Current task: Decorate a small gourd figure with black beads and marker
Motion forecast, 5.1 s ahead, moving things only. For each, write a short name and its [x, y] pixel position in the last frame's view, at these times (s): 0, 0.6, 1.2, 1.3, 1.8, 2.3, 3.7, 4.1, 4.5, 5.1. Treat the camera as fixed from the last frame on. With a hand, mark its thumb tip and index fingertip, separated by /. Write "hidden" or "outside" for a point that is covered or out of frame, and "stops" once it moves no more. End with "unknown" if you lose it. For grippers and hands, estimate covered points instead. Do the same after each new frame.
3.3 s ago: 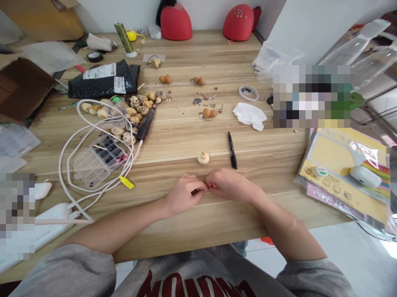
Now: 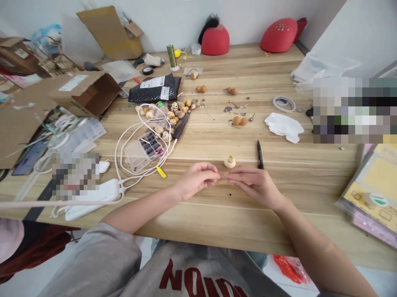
left hand: [217, 174]/[213, 172] [148, 150]/[151, 150] [159, 149]/[159, 149] [159, 149]/[159, 149] [159, 149]/[159, 148] [158, 149]/[160, 150] [209, 180]/[210, 182] [217, 193]/[221, 199] [216, 198]/[216, 204] [218, 197]/[217, 201]
right hand: [233, 181]/[223, 180] [235, 177]/[229, 178] [235, 176]/[230, 178] [236, 176]/[230, 178] [235, 177]/[229, 178] [235, 177]/[228, 179] [222, 188]/[218, 189] [224, 194]/[218, 195] [221, 201]/[221, 201] [240, 190]/[239, 196]

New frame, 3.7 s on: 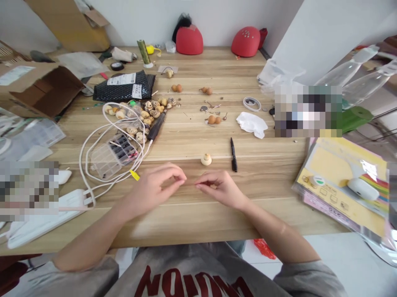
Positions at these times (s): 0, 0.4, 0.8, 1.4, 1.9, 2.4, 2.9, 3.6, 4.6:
left hand: [181, 180]/[183, 182] [191, 192]/[193, 197] [190, 197]/[189, 203] [195, 196]/[195, 199] [195, 196]/[194, 200] [197, 197]/[196, 200] [138, 152]/[137, 149] [136, 153]/[138, 151] [135, 152]/[137, 153]
right hand: [196, 186]/[193, 188] [196, 193]/[192, 193] [195, 199]/[196, 199] [216, 186]/[216, 192] [215, 187]/[216, 193] [220, 186]/[220, 192] [228, 185]/[227, 189] [228, 185]/[226, 190] [216, 188]/[214, 193]

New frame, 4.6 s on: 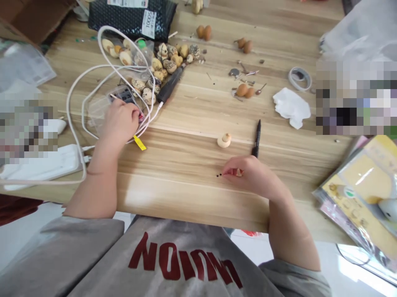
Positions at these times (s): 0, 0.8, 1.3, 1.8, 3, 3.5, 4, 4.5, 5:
small black bead: hidden [206, 169] [203, 169] [205, 167] [230, 157] [232, 169] [226, 171] stops
left hand: [139, 112]/[141, 115] [208, 168]/[208, 172] [207, 170]/[209, 175] [207, 168]/[208, 171] [229, 160]/[227, 160] [220, 169]/[225, 170] [216, 174]/[219, 175] stops
right hand: [229, 175]/[225, 180] [216, 172]/[212, 170] [209, 174]/[203, 170] [208, 171]/[204, 169] [236, 157]/[235, 159] [238, 169]/[233, 172] [233, 171]/[229, 174] [232, 167]/[231, 172] [233, 167]/[232, 171]

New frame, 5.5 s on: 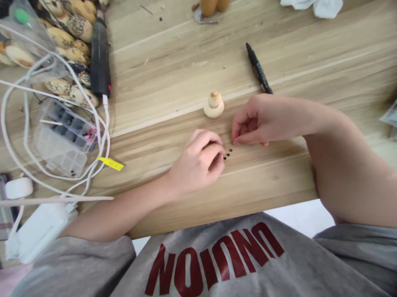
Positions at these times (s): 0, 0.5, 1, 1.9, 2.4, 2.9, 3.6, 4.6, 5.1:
left hand: [221, 156]/[225, 158] [222, 159]/[223, 160] [222, 158]/[224, 162] [88, 123]/[92, 118] [86, 127]/[92, 140] unknown
right hand: [240, 141]/[240, 145] [239, 146]/[240, 149] [235, 146]/[240, 148] [243, 147]/[245, 151] [246, 148]/[247, 149] [244, 147]/[244, 150] [242, 148]/[244, 149] stops

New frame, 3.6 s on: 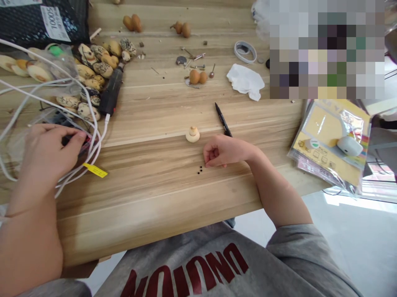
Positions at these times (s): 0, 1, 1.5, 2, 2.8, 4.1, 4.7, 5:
left hand: [84, 137]/[83, 132] [85, 134]/[84, 132] [68, 127]/[65, 123] [98, 137]/[102, 136] [191, 162]/[189, 163] [187, 162]/[186, 163] stops

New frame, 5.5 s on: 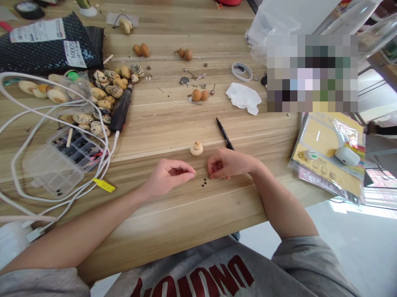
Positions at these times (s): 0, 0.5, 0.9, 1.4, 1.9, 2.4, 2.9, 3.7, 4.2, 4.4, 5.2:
left hand: [194, 175]/[194, 176] [194, 176]/[195, 176] [194, 174]/[197, 174] [195, 175]/[194, 176] [199, 186]/[202, 188] [198, 184]/[201, 184] [197, 183]/[200, 185] [198, 183]/[197, 184] [193, 182]/[201, 183] stops

